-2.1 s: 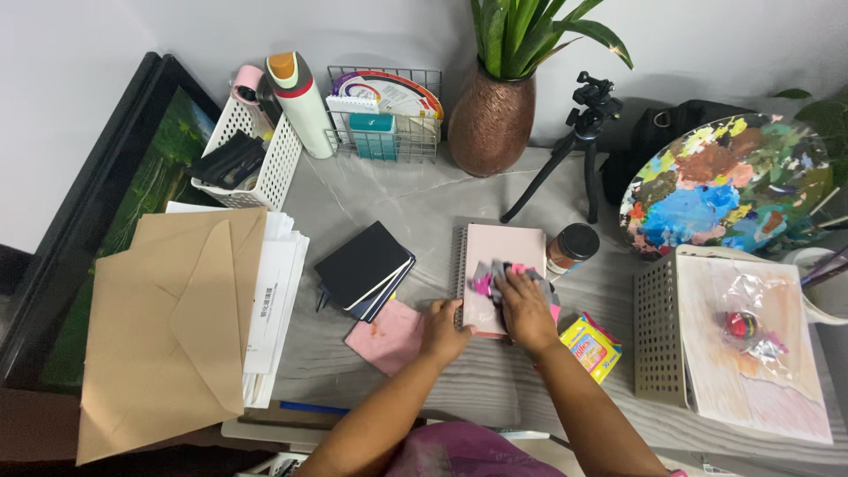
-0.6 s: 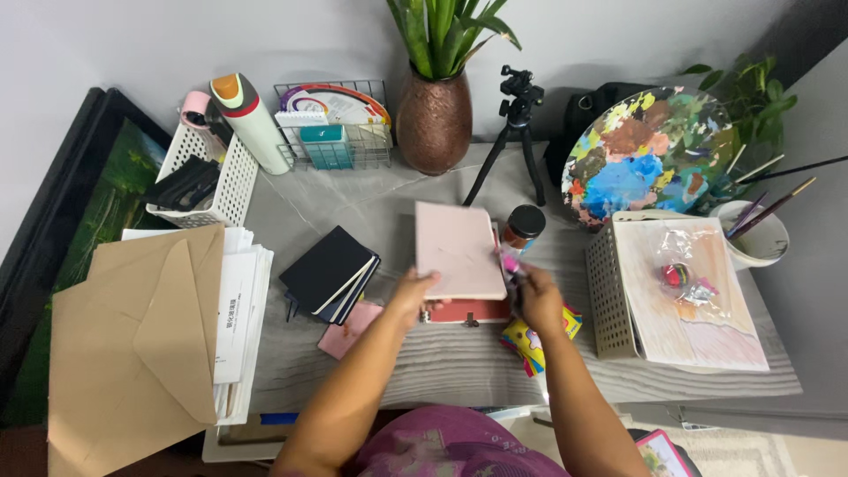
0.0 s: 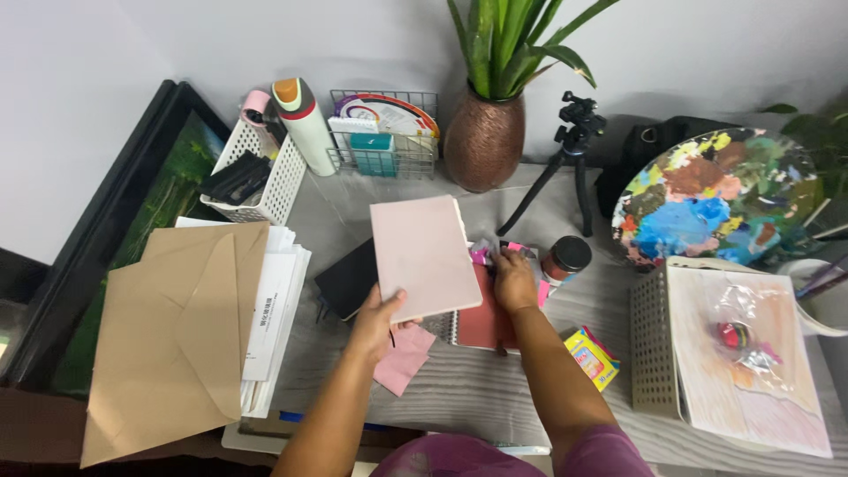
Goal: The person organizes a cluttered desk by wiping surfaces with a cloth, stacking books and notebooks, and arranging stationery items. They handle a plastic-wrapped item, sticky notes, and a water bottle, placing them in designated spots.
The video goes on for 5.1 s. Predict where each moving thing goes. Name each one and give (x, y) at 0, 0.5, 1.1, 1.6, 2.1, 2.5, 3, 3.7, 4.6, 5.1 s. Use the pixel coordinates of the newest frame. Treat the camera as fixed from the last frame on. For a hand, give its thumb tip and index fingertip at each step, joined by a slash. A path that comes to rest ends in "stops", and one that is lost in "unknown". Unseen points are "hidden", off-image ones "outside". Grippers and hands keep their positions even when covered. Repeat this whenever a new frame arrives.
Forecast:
pink and gray patterned cloth: (504, 261) (563, 318) (548, 310) (542, 307) (486, 312) (502, 281) (574, 334) (555, 312) (415, 319) (515, 327)
pale pink spiral notebook: (424, 257) (502, 291) (508, 289) (491, 278) (382, 261) (425, 269) (502, 287) (510, 293) (495, 314) (495, 314)
small black sketchbook: (347, 278) (347, 278) (347, 278) (347, 278) (347, 278) (347, 278) (347, 278) (347, 278) (361, 281) (476, 262)
left hand: (404, 291)/(404, 279) (479, 316)/(471, 304) (487, 302)/(476, 303) (476, 294)/(451, 274) (376, 289)/(355, 273) (409, 294)/(390, 274) (481, 300)/(466, 286) (487, 314)/(470, 289) (347, 309)/(337, 304) (444, 283)/(442, 270)
right hand: (495, 270)/(489, 255) (573, 311)/(572, 300) (556, 311)/(557, 301) (555, 304)/(553, 289) (476, 321)/(462, 304) (484, 287)/(482, 274) (585, 331)/(582, 315) (560, 313)/(561, 297) (401, 302)/(408, 275) (517, 304)/(519, 277)

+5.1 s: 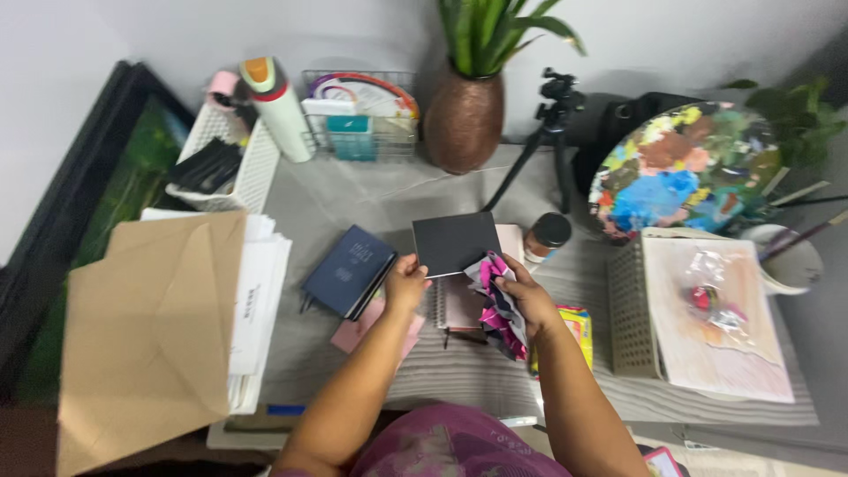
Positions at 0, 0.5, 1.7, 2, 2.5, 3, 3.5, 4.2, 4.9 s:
pink and gray patterned cloth: (497, 305) (527, 302) (399, 300) (406, 307) (524, 363) (533, 350) (528, 352) (396, 283) (405, 289)
small black sketchbook: (456, 244) (492, 246) stops
slate blue Bible: (348, 270) (348, 270) (343, 274) (344, 274) (485, 303) (501, 299) (494, 300) stops
left hand: (424, 266)/(422, 254) (463, 266)/(459, 254) (330, 304)/(323, 296) (332, 294)/(330, 291) (454, 311)/(453, 303) (471, 314)/(466, 300) (456, 306)/(455, 290) (343, 307)/(341, 304) (350, 289)/(342, 287)
right hand: (498, 282)/(499, 256) (529, 280)/(529, 261) (383, 284)/(385, 262) (389, 287)/(389, 268) (523, 327)/(520, 315) (537, 321)/(536, 309) (528, 329)/(528, 314) (390, 269)/(393, 253) (404, 275)/(406, 255)

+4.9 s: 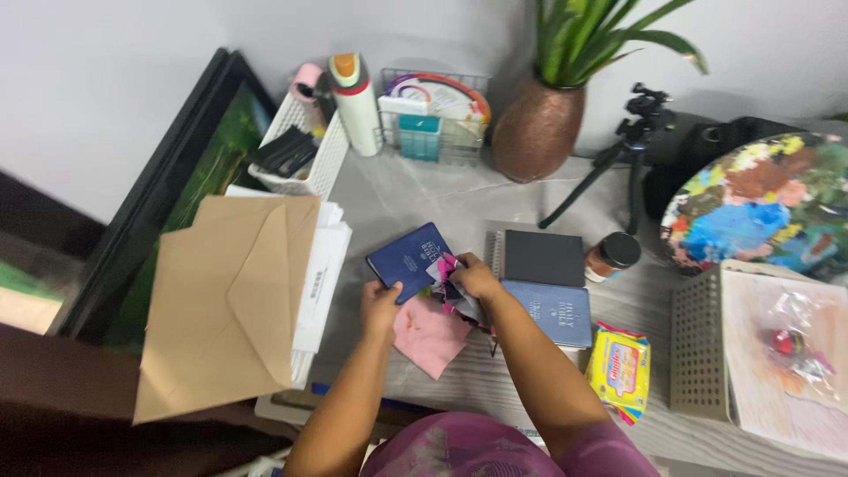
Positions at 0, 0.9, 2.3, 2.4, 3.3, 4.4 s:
pink and gray patterned cloth: (454, 289) (585, 296) (627, 352) (645, 368) (619, 408) (451, 347)
navy blue Bible: (409, 261) (540, 244) (548, 249) stops
yellow wet wipes pack: (619, 370) (619, 370) (619, 370) (619, 370) (626, 339) (551, 296)
left hand: (403, 282)/(394, 279) (512, 255)/(507, 246) (471, 279)/(462, 274) (515, 333)/(516, 334) (592, 345)/(579, 323) (390, 323)/(373, 308)
right hand: (456, 275)/(459, 256) (592, 282)/(586, 269) (637, 321)/(641, 321) (653, 336)/(658, 336) (629, 377)/(634, 353) (447, 339)/(448, 331)

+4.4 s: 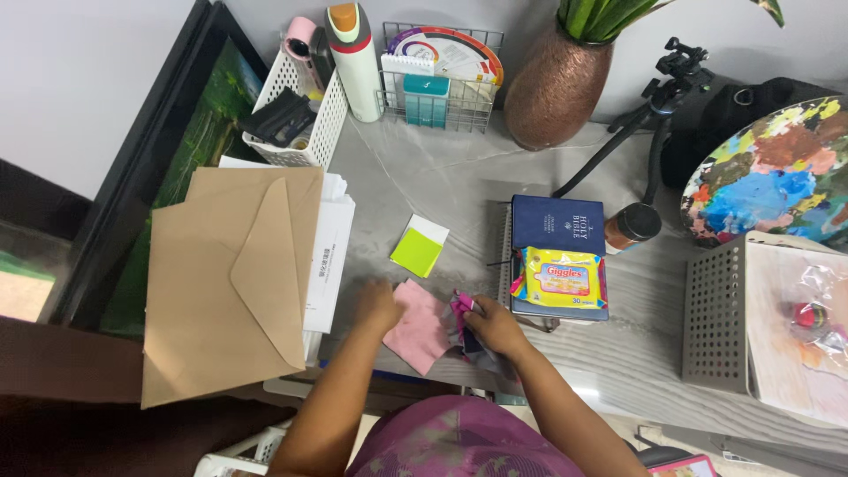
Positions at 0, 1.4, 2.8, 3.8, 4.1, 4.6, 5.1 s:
pink and gray patterned cloth: (470, 326) (585, 371) hidden outside outside outside outside
green and white sticky notes: (419, 245) (595, 216) (653, 294) stops
light pink cloth: (417, 326) (417, 326) outside outside outside hidden hidden
left hand: (404, 300)/(386, 285) (580, 199)/(589, 174) outside outside outside unknown
right hand: (466, 318)/(467, 309) (588, 361)/(579, 343) (621, 474)/(617, 453) outside outside outside outside

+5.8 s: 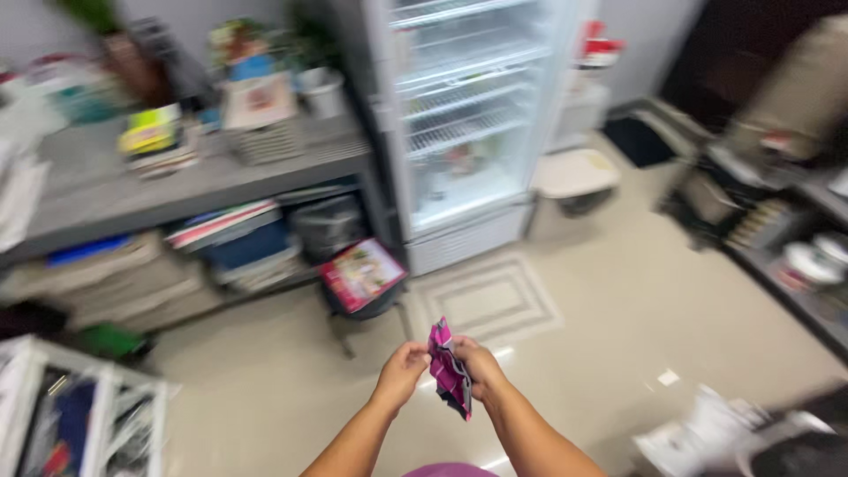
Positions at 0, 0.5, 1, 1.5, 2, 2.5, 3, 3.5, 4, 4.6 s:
pink and gray patterned cloth: (449, 368) (257, 395) (154, 282) (84, 218) (81, 195) (59, 146) (54, 149) (97, 152) (106, 153) (99, 157)
left hand: (431, 355)/(431, 346) (208, 405)/(209, 393) (102, 308)/(107, 303) (34, 257)/(45, 255) (49, 213)/(54, 214) (65, 198)/(65, 198) (51, 189)/(56, 191) (88, 128)/(93, 130) (115, 100)/(126, 101) (97, 124)/(102, 126)
right hand: (454, 349)/(447, 337) (253, 377)/(241, 367) (147, 269)/(138, 265) (84, 213)/(75, 209) (64, 205)/(52, 196) (50, 150)/(41, 145) (43, 152)/(34, 150) (76, 155)/(78, 148) (77, 164)/(78, 158) (79, 170)/(70, 164)

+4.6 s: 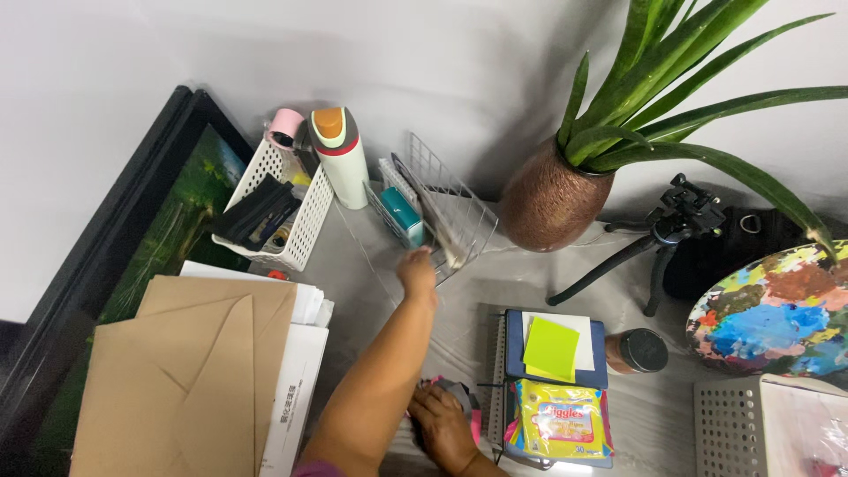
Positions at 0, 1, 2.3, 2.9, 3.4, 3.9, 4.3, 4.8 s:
pink and gray patterned cloth: (457, 407) (449, 386) (470, 209) (446, 200) (430, 278) (453, 381) outside (452, 417)
wire rack with color wheel and stationery: (427, 212) (375, 383) (385, 333) (384, 335) (371, 336) (370, 356) (379, 350) (424, 231)
left hand: (425, 250)/(428, 250) (339, 419)/(353, 414) (351, 390)/(358, 396) (355, 392)/(361, 399) (344, 384)/(356, 386) (342, 390)/(350, 385) (351, 382)/(345, 369) (436, 264)/(403, 255)
right hand: (419, 417)/(408, 397) (457, 381)/(457, 365) (450, 197)/(448, 184) (438, 204)/(426, 191) (414, 280)/(403, 265) (435, 377)/(424, 355) outside/(418, 454) (407, 425)/(401, 398)

